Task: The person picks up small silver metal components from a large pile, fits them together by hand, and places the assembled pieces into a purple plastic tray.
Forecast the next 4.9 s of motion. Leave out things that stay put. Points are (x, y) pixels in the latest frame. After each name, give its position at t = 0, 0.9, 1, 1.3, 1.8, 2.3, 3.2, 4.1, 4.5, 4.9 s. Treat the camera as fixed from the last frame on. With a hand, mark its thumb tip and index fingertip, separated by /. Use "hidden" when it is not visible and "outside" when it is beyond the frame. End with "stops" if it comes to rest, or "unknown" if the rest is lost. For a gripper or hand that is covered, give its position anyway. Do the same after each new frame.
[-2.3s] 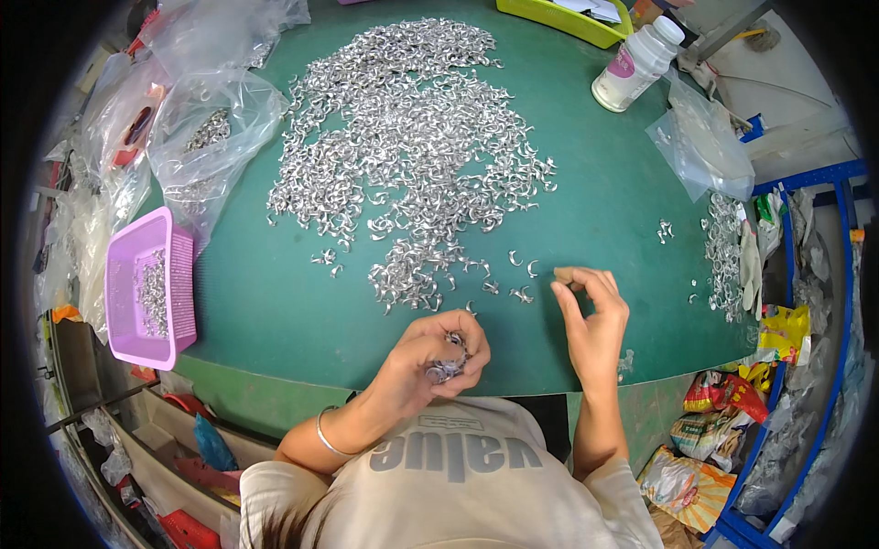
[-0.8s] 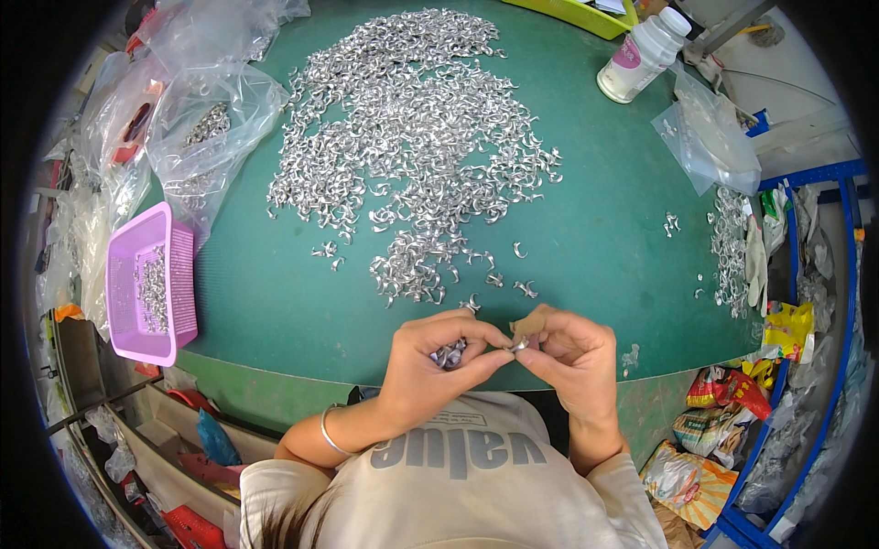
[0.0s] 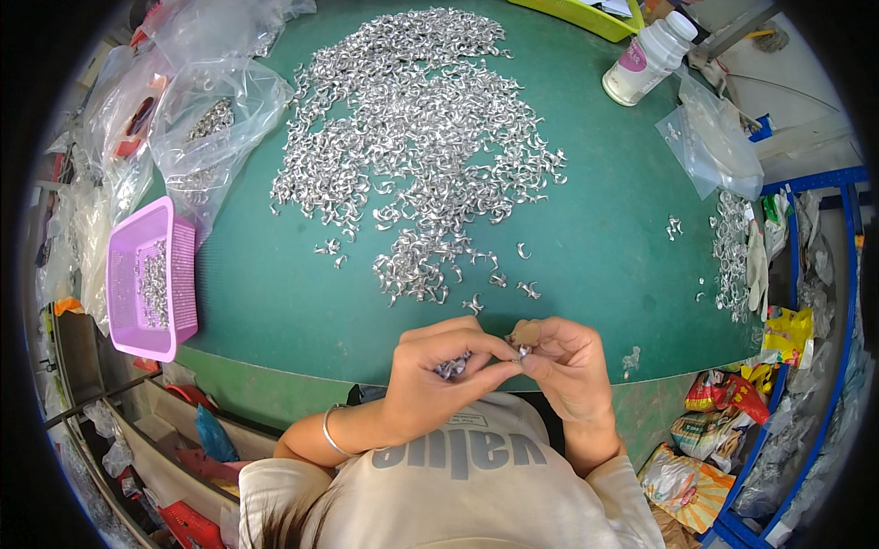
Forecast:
handful of silver metal components: (452, 366) (448, 374) (449, 369) (461, 375) (460, 353) (460, 344) (460, 381) (453, 388) (457, 381) (465, 348)
small curved silver component: (525, 287) (525, 287) (525, 287) (525, 287) (532, 289) (525, 339) (531, 357) (533, 361) (531, 364) (523, 358)
left hand: (510, 370)/(508, 356) (507, 374)/(514, 355) (505, 369)/(507, 358) (501, 349)/(510, 361) (476, 312)/(494, 339) (512, 349)/(513, 335) (518, 379)/(522, 363) (510, 373)/(521, 358) (511, 376)/(519, 361) (503, 348)/(514, 357)
right hand: (522, 364)/(520, 336) (519, 367)/(519, 343) (519, 367)/(519, 344) (514, 363)/(522, 343) (540, 301)/(547, 289) (527, 348)/(538, 329) (527, 363)/(539, 341) (527, 367)/(546, 349) (524, 371)/(543, 352) (518, 368)/(539, 348)

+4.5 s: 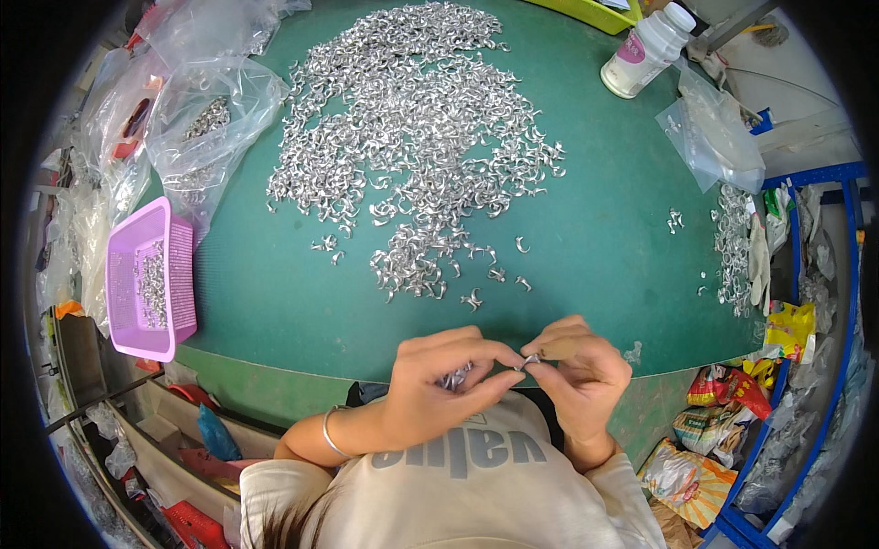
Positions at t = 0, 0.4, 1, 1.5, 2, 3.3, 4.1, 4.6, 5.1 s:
handful of silver metal components: (455, 377) (463, 344) (457, 342) (453, 338) (460, 337) (467, 354) (252, 309) (243, 315) (221, 125)
small curved silver component: (523, 283) (523, 283) (525, 284) (514, 334) (516, 344) (504, 332) hidden hidden hidden
left hand: (509, 372)/(518, 357) (502, 343)/(513, 352) (474, 300)/(485, 319) (501, 343)/(499, 331) (503, 343)/(506, 340) (493, 327)/(508, 333) (234, 283)/(248, 281) (226, 279)/(238, 292) (204, 112)/(215, 102)
right hand: (524, 367)/(542, 347) (518, 364)/(538, 343) (532, 294)/(537, 285) (515, 345)/(523, 327) (509, 358)/(520, 339) (534, 327)/(529, 336) (512, 332)/(515, 341) (508, 324)/(514, 335) (503, 319)/(504, 327)

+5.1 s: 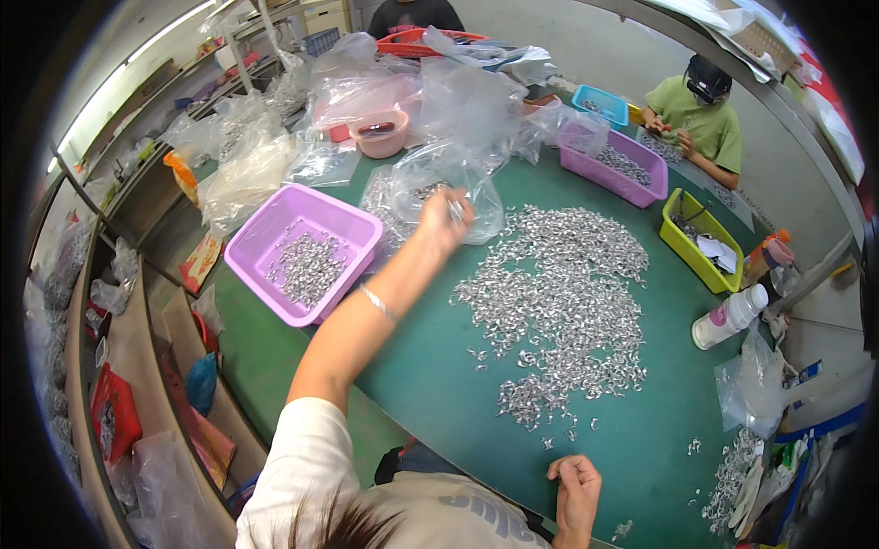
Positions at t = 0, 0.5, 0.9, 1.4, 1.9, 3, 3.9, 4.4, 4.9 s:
large pile of silver metal components: (560, 299) (560, 299) (564, 301) (565, 303) (566, 306) (564, 317) stops
left hand: (451, 191)/(461, 190) (524, 262)/(524, 235) (581, 316)/(585, 289) (564, 379)/(577, 339) (537, 431)/(562, 397) (515, 403)/(540, 398) (504, 403)/(528, 390) (525, 459)/(553, 463) (523, 442)/(550, 438)
right hand: (563, 462)/(560, 467) (584, 446)/(592, 429) (587, 327)/(608, 297) (565, 390)/(585, 354) (538, 436)/(572, 387) (579, 439)/(575, 426) (523, 462)/(535, 432) (601, 459)/(615, 442) (590, 464)/(598, 454)

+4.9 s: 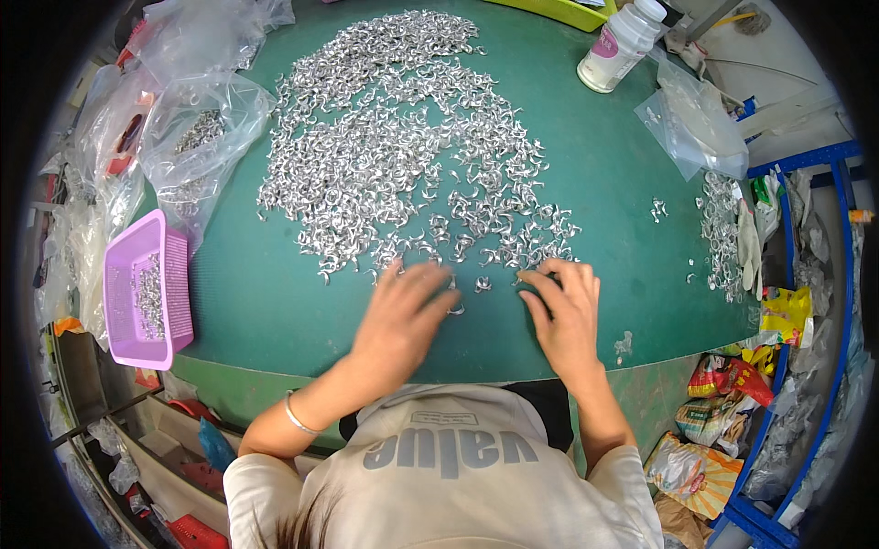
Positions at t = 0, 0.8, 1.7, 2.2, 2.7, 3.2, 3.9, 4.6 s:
small curved silver component: hidden (497, 329) (496, 351) (485, 340) (398, 294) hidden hidden hidden
left hand: (427, 317)/(453, 295) (481, 339)/(485, 322) (477, 355)/(482, 337) (461, 340)/(475, 333) (379, 305)/(389, 289) (142, 275)/(147, 254) (439, 348)/(440, 315) (445, 392)/(452, 369)
right hand: (530, 293)/(531, 278) (509, 337)/(514, 320) (496, 357)/(505, 340) (486, 349)/(494, 331) (488, 324)/(487, 320) (478, 322)/(471, 314) (451, 382)/(438, 330) (509, 350)/(449, 362)

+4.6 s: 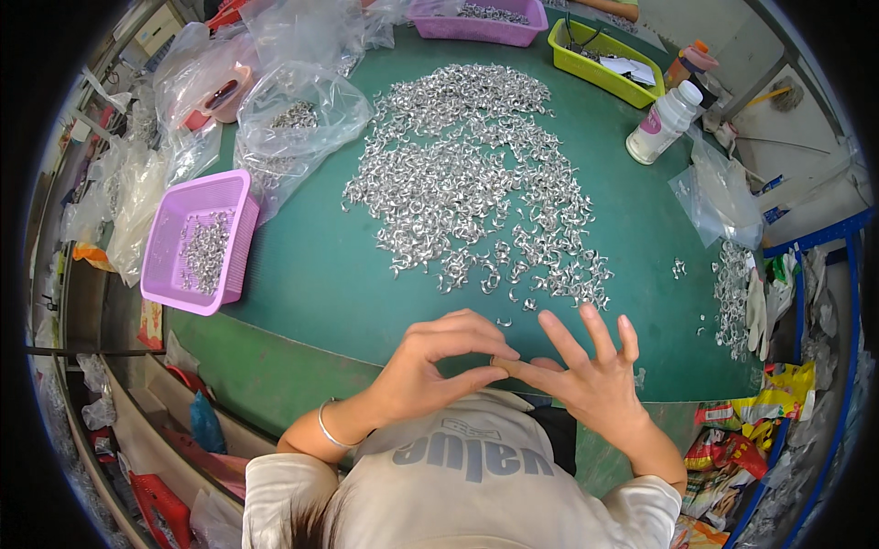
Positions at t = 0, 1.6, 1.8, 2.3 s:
right hand: (549, 356)/(503, 352) (509, 439)/(496, 362) (532, 432)/(500, 358) (581, 388)/(513, 367)

